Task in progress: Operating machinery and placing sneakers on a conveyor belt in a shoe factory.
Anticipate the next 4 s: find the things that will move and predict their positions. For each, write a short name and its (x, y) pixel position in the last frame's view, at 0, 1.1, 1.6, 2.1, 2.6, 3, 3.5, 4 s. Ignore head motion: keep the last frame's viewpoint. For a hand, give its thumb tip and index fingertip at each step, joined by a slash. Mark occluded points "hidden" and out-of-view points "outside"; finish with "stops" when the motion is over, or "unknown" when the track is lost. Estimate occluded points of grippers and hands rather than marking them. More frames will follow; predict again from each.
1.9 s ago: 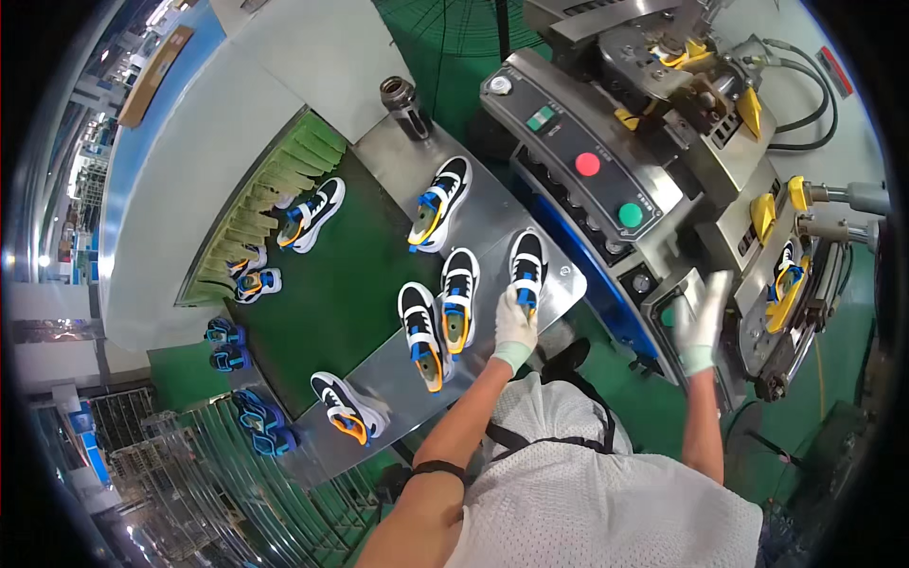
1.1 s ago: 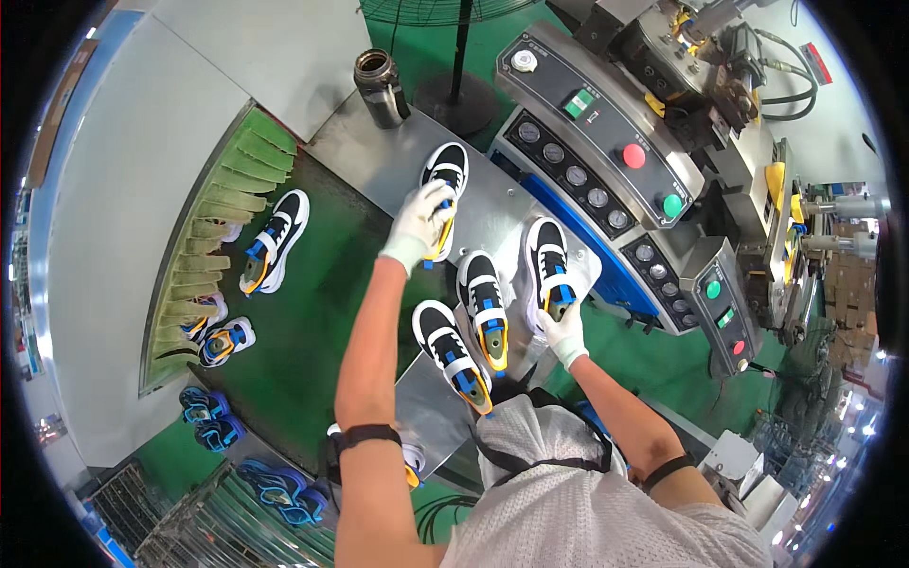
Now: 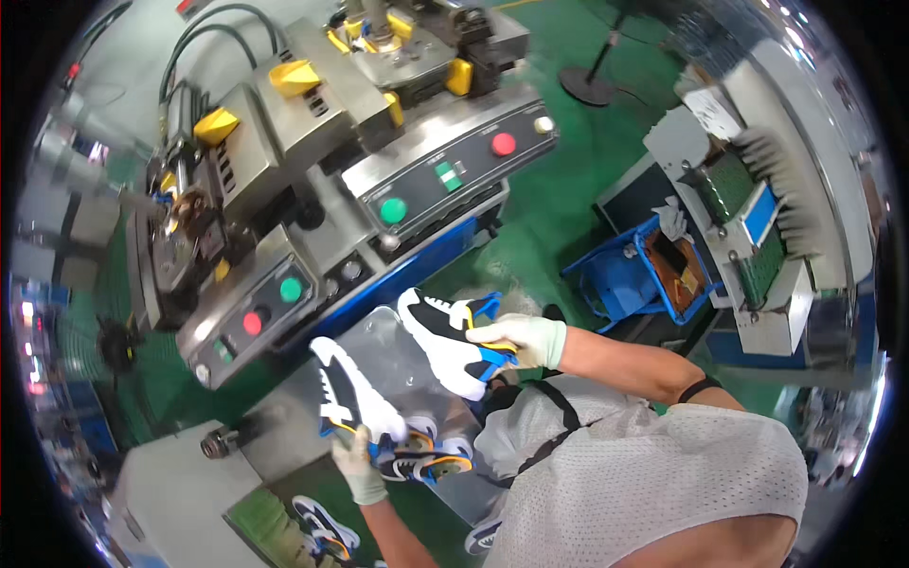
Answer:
black and white sneaker: (352, 398) (747, 155) (748, 161) (750, 166) (751, 171) (751, 171) hidden hidden
black and white sneaker: (452, 341) (788, 213) hidden hidden hidden hidden hidden hidden
black and white sneaker: (325, 527) (325, 527) (325, 527) (335, 538) (325, 495) (272, 372) (342, 149) (314, 161)
black and white sneaker: hidden hidden hidden hidden (174, 221) (174, 221) (197, 217) (190, 227)
left hand: (367, 431)/(354, 421) (724, 199)/(722, 170) (349, 510)/(346, 511) (342, 523)/(331, 529) (354, 505)/(337, 500) (259, 415)/(225, 399) (210, 236)/(191, 243) (186, 224)/(169, 234)
right hand: (471, 334)/(463, 338) (772, 223)/(781, 217) (543, 279)/(533, 265) (561, 271)/(561, 264) (383, 401)/(387, 394) (352, 346)/(329, 360) (402, 164)/(378, 161) (359, 175)/(352, 166)

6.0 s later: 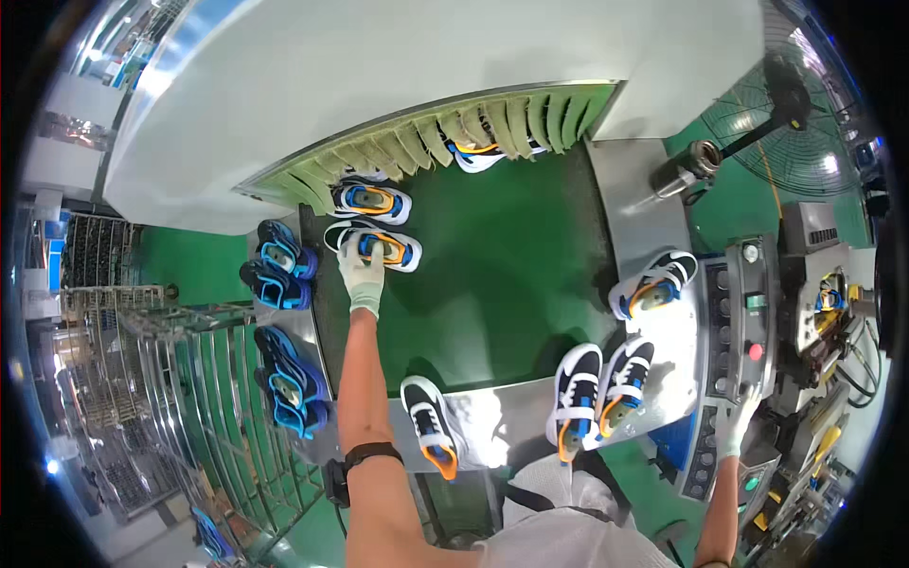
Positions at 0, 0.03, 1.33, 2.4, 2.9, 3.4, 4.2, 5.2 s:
black and white sneaker: (623, 386) (623, 386) (623, 386) (623, 386) (623, 386) (636, 389) (673, 473) outside
black and white sneaker: (374, 246) (378, 243) (725, 557) (783, 496) (790, 471) (796, 486) stops
black and white sneaker: (800, 491) (800, 491) (800, 491) (765, 500) (670, 388) (676, 405) (682, 506) outside
left hand: (378, 248)/(357, 237) (376, 241)/(363, 232) (783, 508)/(796, 498) (756, 487)/(763, 463) (642, 411)/(646, 385) (623, 429)/(618, 396) (628, 479)/(642, 463) outside
right hand: (722, 403)/(751, 381) (720, 412)/(747, 391) (698, 561)/(700, 556) (783, 493)/(781, 488) (783, 469)/(782, 469) (708, 452)/(742, 437) (647, 505)/(649, 498) outside

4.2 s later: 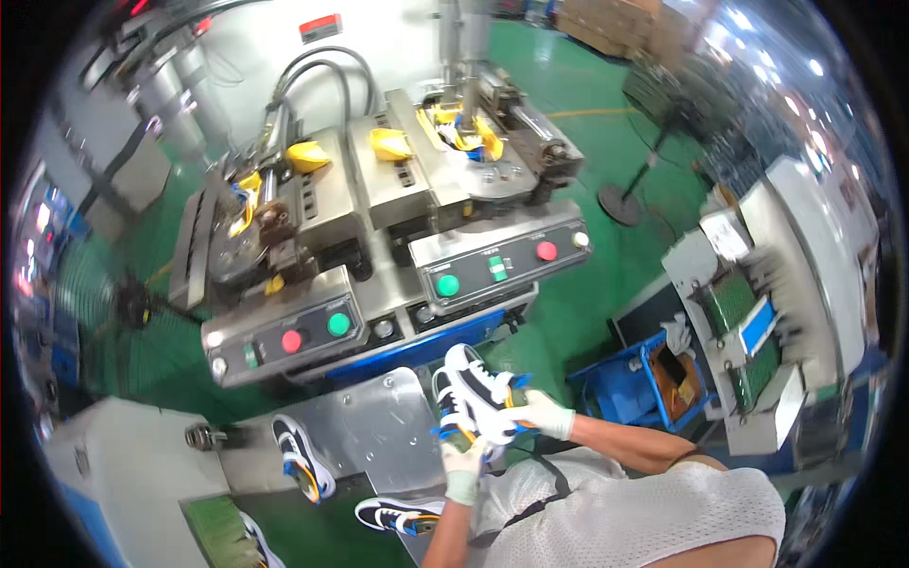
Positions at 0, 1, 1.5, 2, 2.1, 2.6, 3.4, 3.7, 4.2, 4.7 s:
black and white sneaker: (454, 409) (764, 254) hidden hidden hidden (728, 290) hidden hidden hidden hidden
black and white sneaker: (243, 203) (243, 203) (243, 203) (243, 203) (243, 203) (243, 203) (243, 203) (243, 203) (243, 203) (254, 229)
black and white sneaker: (483, 392) (786, 310) hidden hidden hidden (758, 368) hidden hidden hidden hidden
black and white sneaker: (260, 551) (260, 551) (260, 551) outside (269, 556) (326, 548) (383, 301) (405, 247) (413, 251) (428, 252)
left hand: (484, 439)/(464, 429) (729, 293)/(733, 269) (331, 531)/(334, 531) (259, 549)/(250, 551) (275, 560)/(263, 560) (333, 560)/(323, 566) (250, 332)/(223, 316) (234, 255)/(203, 249) (248, 256)/(227, 253) (241, 246)/(234, 250)
right hand: (504, 414)/(501, 406) (766, 332)/(779, 338) (564, 382)/(560, 378) (560, 365)/(563, 360) (542, 379)/(547, 373) (416, 442)/(417, 427) (436, 312)/(416, 313) (449, 258)/(420, 256) (452, 261)/(424, 255) (464, 273)/(451, 261)

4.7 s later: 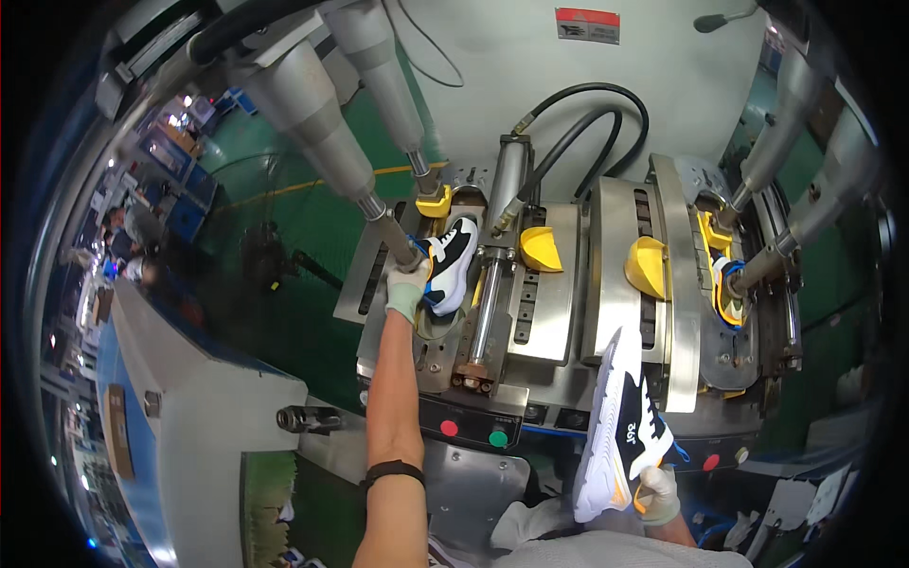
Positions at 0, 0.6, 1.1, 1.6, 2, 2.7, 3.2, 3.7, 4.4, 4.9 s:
black and white sneaker: (447, 266) (394, 460) (416, 477) stops
black and white sneaker: (727, 288) (727, 288) (727, 288) (727, 288) (727, 288) (727, 288) (727, 288) (718, 307) (690, 409) (490, 505)
black and white sneaker: outside outside outside outside outside outside outside (739, 494) (742, 385) (699, 282)
black and white sneaker: (625, 426) (446, 285) (485, 243) (435, 261) stops
left hand: (424, 259)/(414, 256) (382, 482)/(380, 473) (427, 504)/(409, 499) (426, 498)/(408, 491) outside outside (513, 559)/(513, 548) (701, 327)/(676, 297) (640, 437)/(628, 401) (490, 518)/(465, 504)
right hand: (638, 479)/(637, 446) (455, 267)/(454, 263) (461, 242)/(476, 237) (494, 415)/(480, 383) (519, 440)/(504, 411) outside/(394, 562) outside/(565, 555) (719, 529)/(725, 502) (748, 385)/(743, 378) (685, 285)/(689, 280)

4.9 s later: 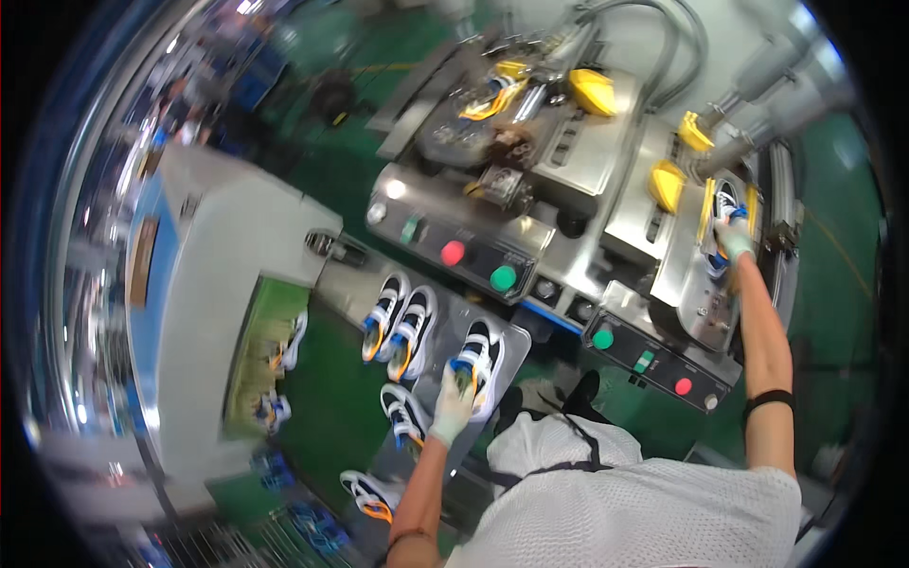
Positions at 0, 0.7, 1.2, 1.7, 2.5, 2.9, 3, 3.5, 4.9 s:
black and white sneaker: (412, 332) (412, 332) (428, 333) (616, 463) outside outside outside hidden hidden
black and white sneaker: (476, 366) (451, 368) (471, 364) (630, 521) outside outside hidden hidden hidden
black and white sneaker: (727, 220) (752, 222) stops
black and white sneaker: (291, 342) (291, 342) (291, 342) (291, 342) (291, 342) (291, 342) (291, 342) (295, 348) (492, 334)
left hand: (472, 388)/(452, 366) (424, 368)/(395, 350) (438, 362)/(420, 341) (580, 479)/(588, 461) (739, 567)/(767, 547) (570, 429)/(570, 417) (477, 383)/(474, 377) (289, 349)/(275, 341) (389, 306)/(372, 265)
right hand: (714, 220)/(719, 220) (540, 367)/(564, 331) (495, 374)/(503, 364) (617, 516)/(625, 513) outside (649, 484)/(663, 471) (630, 461)/(642, 448) (615, 458)/(624, 452) (527, 387)/(513, 315)

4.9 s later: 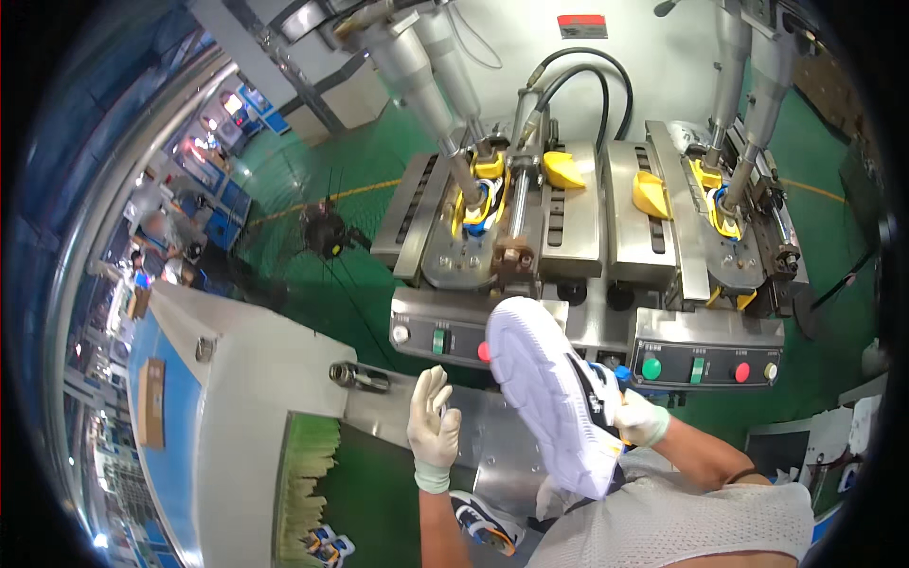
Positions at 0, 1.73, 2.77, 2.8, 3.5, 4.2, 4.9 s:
black and white sneaker: (721, 210) (721, 210) (721, 210) (721, 210) (721, 210) (721, 210) (692, 235)
black and white sneaker: (480, 203) (458, 425) (461, 436) stops
black and white sneaker: (557, 398) (520, 215) (477, 211) stops
black and white sneaker: (334, 550) (334, 550) (334, 550) (334, 550) (363, 557) (586, 471) (766, 428)
left hand: (454, 404)/(425, 371) (445, 454)/(442, 452) (414, 510)/(399, 509) (396, 524)/(383, 525) (347, 562)/(349, 561) (569, 447)/(568, 421) (690, 246)/(671, 219)
right hand: (610, 422)/(570, 375) (507, 201)/(510, 196) (558, 356)/(547, 314) (563, 352)/(550, 311) (531, 469)/(521, 440) (595, 481)/(598, 455) (766, 457)/(768, 450)

